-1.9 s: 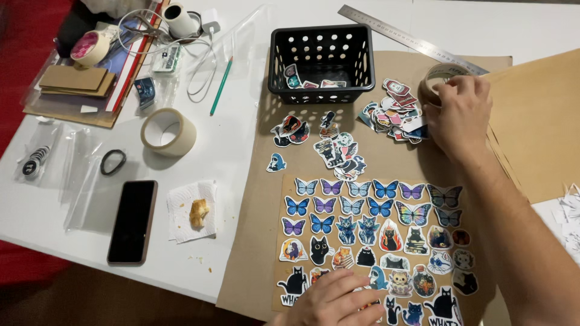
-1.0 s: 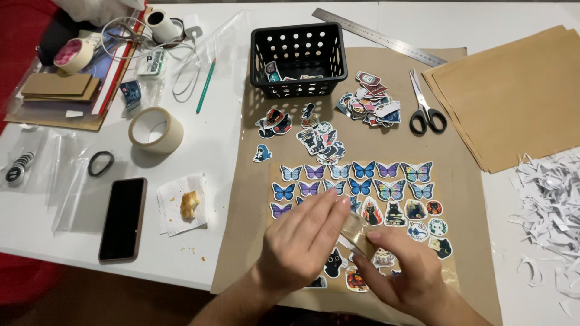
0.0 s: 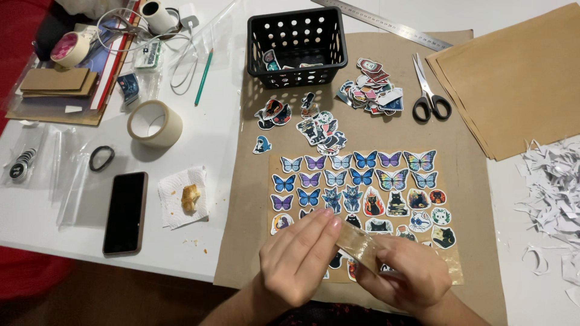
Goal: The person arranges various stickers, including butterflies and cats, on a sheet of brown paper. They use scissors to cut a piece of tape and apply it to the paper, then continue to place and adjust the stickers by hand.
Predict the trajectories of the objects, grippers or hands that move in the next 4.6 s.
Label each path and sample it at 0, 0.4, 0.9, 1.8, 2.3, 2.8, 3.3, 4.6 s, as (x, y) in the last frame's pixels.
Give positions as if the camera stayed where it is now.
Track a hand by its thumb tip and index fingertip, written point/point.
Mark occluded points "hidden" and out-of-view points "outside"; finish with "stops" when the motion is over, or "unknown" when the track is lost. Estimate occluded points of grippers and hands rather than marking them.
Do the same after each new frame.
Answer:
brown tape roll: (355, 245) (365, 260) (365, 261) (348, 251) (354, 257) (346, 253) (352, 255) (362, 265)
left hand: (338, 234)/(337, 221) (345, 270)/(352, 248) (345, 265)/(350, 245) (336, 228)/(327, 223) (342, 245)/(342, 224) (328, 231)/(325, 217) (336, 235)/(333, 219) (345, 248)/(350, 234)
right hand: (356, 266)/(384, 251) (362, 269)/(370, 254) (365, 267)/(377, 259) (357, 272)/(377, 262) (353, 264)/(358, 253) (353, 270)/(375, 271) (361, 266)/(370, 257) (361, 271)/(370, 260)

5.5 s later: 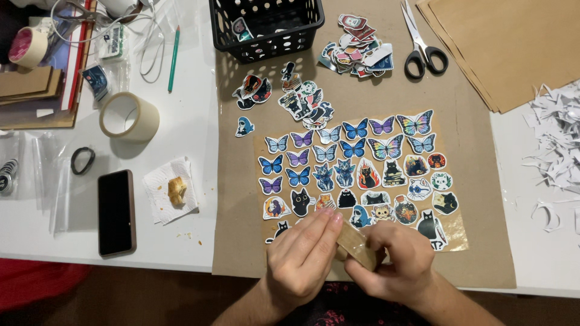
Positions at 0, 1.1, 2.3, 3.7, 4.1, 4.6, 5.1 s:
brown tape roll: (353, 245) (363, 210) (375, 209) (360, 179) (373, 131) (347, 98) (244, 151)
left hand: (334, 232)/(339, 217) (329, 239)/(318, 220) (336, 225)/(334, 220) (343, 196)/(349, 187) (378, 85)/(388, 76) (308, 48)/(346, 42) (218, 113)/(222, 122)
right hand: (351, 252)/(373, 247) (339, 245)/(342, 231) (344, 237)/(350, 228) (347, 205)/(352, 205) (428, 70)/(431, 60) (416, 63)/(424, 51) (402, 93)/(412, 53)

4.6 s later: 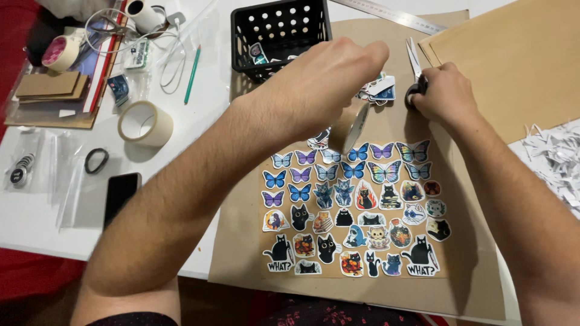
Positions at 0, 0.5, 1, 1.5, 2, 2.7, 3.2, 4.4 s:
brown tape roll: (350, 126) (252, 167) (235, 173) (237, 164) (235, 162) (244, 161) (246, 151) (249, 144)
black-handled scissors: (418, 75) (410, 88) (307, 159) (306, 152) (304, 148) (310, 145) (339, 133) (325, 130)
left hand: (317, 79)/(352, 77) (231, 129)/(235, 139) (210, 144)/(215, 152) (222, 131)/(227, 143) (217, 126)/(223, 138) (242, 137)/(247, 83) (249, 130)/(230, 48) (256, 122)/(234, 45)
right hand: (416, 96)/(425, 85) (402, 123)/(412, 87) (337, 200)/(334, 155) (335, 190)/(336, 151) (335, 184)/(331, 147) (337, 177)/(336, 141) (368, 177)/(363, 125) (347, 157)/(349, 123)

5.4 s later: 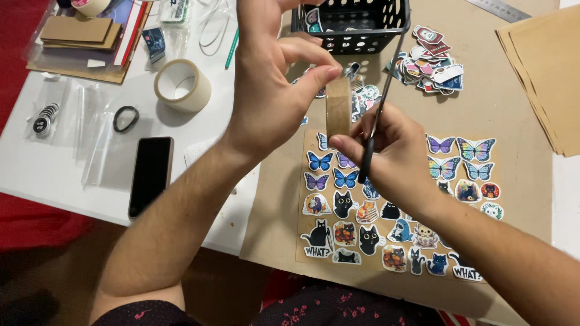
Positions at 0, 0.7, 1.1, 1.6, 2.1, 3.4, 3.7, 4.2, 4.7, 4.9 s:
brown tape roll: (340, 110) (331, 109) (321, 106) (330, 111) (337, 112) (339, 113) (340, 105) (417, 42) (506, 10) (508, 26)
black-handled scissors: (374, 131) (399, 129) (456, 105) (456, 94) (459, 89) (457, 88) (459, 89) (524, 36) (543, 52) (537, 85)
small piece of clear tape: hidden hidden hidden hidden hidden hidden hidden (330, 70) (400, 101) (411, 96)
left hand: (340, 62)/(321, 18) (339, 65)/outside (333, 50)/(330, 58) (347, 50)/(346, 58) (352, 62)/outside (345, 54)/outside (351, 55)/outside (325, 113)/outside (361, 184)/(370, 98) (398, 157)/(400, 142)
right hand: (333, 141)/(365, 139) (369, 168)/(372, 131) (450, 170)/(445, 99) (460, 166)/(443, 87) (461, 156)/(442, 88) (449, 140)/(452, 80) (455, 143)/(451, 86) (506, 73)/(527, 57) (511, 78)/(549, 41) (536, 113)/(552, 85)

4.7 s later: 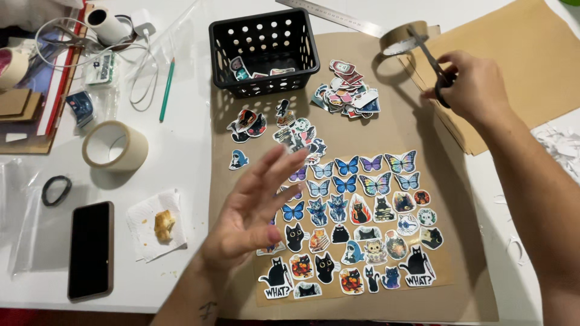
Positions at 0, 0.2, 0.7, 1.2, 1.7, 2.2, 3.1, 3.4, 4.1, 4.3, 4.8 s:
brown tape roll: (402, 40) (408, 52) (400, 57) stops
black-handled scissors: (438, 72) (442, 98) (434, 117) stops
small piece of clear tape: (304, 150) (312, 145) (346, 94) (382, 173) (381, 170) (348, 207) (359, 206) (360, 206) (346, 159) hidden hidden
black and white cat sticker: (285, 138) (285, 138) (285, 138) (285, 138) (285, 138) (285, 138) (285, 138) (285, 138) (285, 138) (285, 138) (259, 146)
left hand: (281, 236)/(279, 149) (312, 202)/(312, 187) (347, 155)/(345, 143) (376, 177)/(377, 168) (337, 169)/(338, 167) (337, 212)/(350, 227) (350, 206)/(352, 204) (356, 209)/(356, 204) (317, 178)/(314, 150) (213, 160)/(208, 132) (89, 252)/(21, 217)
right hand: (419, 96)/(440, 62) (447, 121)/(453, 96) (406, 138)/(408, 124) (390, 172)/(396, 164) (394, 171)/(393, 173) (356, 208)/(357, 212) (366, 215)/(370, 210) (386, 226)/(372, 206) (358, 176)/(356, 158) (317, 145)/(310, 122) (270, 160)/(264, 134)

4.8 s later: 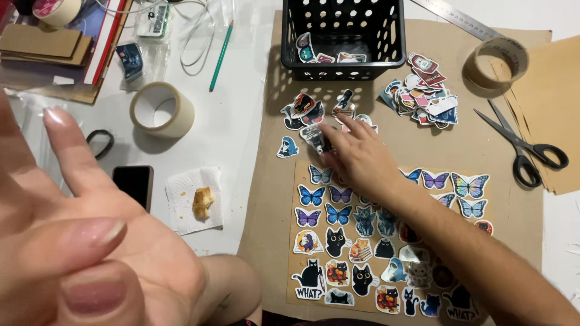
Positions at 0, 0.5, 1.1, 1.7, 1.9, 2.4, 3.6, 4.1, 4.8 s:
small piece of clear tape: hidden hidden hidden (512, 261) (483, 294) (482, 310) (467, 274) (466, 278) hidden
small dark figure sticker: (344, 99) (354, 90) (370, 75) (502, 265) (485, 306) (500, 324) (470, 284) (469, 284) (483, 305)
left hand: (171, 262)/(112, 222) (198, 254)/outside (253, 156)/(260, 167) (464, 261)/(494, 263) (470, 279)/(460, 306) (478, 301)/(466, 317) (299, 278)/(306, 302) (450, 261)/(495, 314) (502, 292)/(491, 297)
right hand: (323, 155)/(322, 126) (375, 109)/(336, 84) (381, 105)/(378, 79) (469, 268)/(554, 273) (475, 301)/(493, 288) (508, 313)/(488, 292) (478, 278)/(457, 279) (479, 282)/(470, 300) (481, 301)/(469, 303)

